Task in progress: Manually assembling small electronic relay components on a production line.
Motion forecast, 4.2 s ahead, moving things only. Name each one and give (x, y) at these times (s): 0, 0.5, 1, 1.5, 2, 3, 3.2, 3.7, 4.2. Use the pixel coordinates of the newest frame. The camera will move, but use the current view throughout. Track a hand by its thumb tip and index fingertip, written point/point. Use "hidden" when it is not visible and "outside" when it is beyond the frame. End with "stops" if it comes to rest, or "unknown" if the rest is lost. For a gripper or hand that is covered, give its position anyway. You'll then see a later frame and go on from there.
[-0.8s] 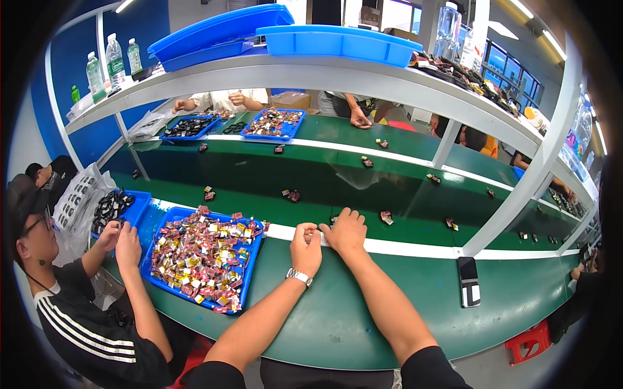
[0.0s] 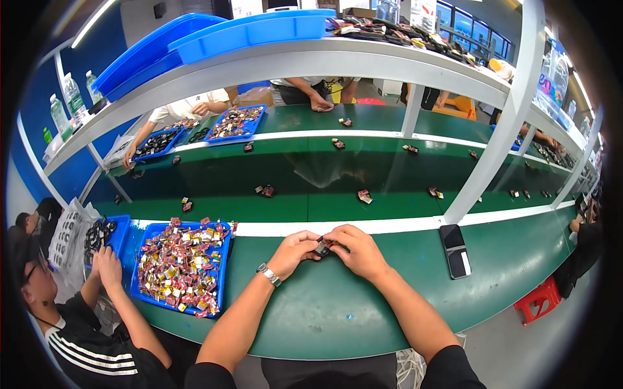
left hand: (315, 240)/(322, 238) (320, 247)/(326, 231) (322, 253)/(326, 233) (321, 248)/(325, 236) (310, 245)/(313, 234) (314, 246)/(315, 236) (309, 246)/(312, 236) (319, 243)/(323, 236) (317, 242)/(320, 233)
right hand: (334, 249)/(329, 237) (331, 253)/(326, 244) (331, 251)/(331, 248) (329, 253)/(329, 251) (316, 250)/(315, 243) (321, 251)/(319, 244) (316, 251)/(314, 244) (324, 253)/(319, 244) (326, 246)/(326, 238)

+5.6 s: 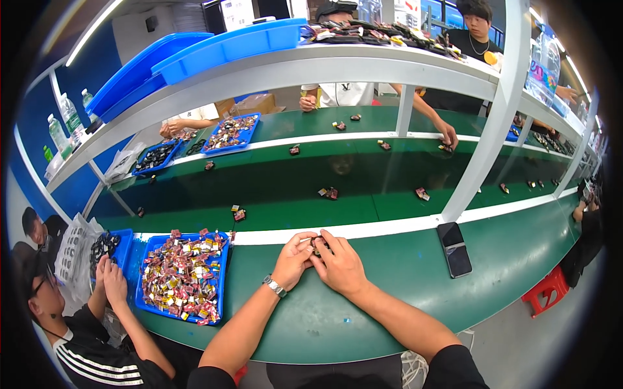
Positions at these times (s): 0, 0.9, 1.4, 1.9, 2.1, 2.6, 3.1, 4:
small black housing with circuit board: (317, 245) (359, 215) (381, 198) stops
small black housing with circuit board and yellow battery: (330, 194) (323, 210) (316, 254) (320, 254) (321, 254) (328, 255) (331, 253) (332, 251)
left hand: (312, 245)/(314, 235) (302, 234)/(310, 234) (315, 247)/(322, 236) (316, 252)/(325, 243) (316, 254)/(324, 244) (318, 258)/(324, 244) (315, 255)/(321, 243) (310, 251)/(314, 242)
right hand: (318, 257)/(319, 241) (335, 219)/(335, 187) (331, 261)/(322, 247) (331, 261)/(332, 254) (331, 263)/(329, 256) (326, 263)/(325, 260) (322, 258)/(321, 253) (319, 258)/(315, 251)

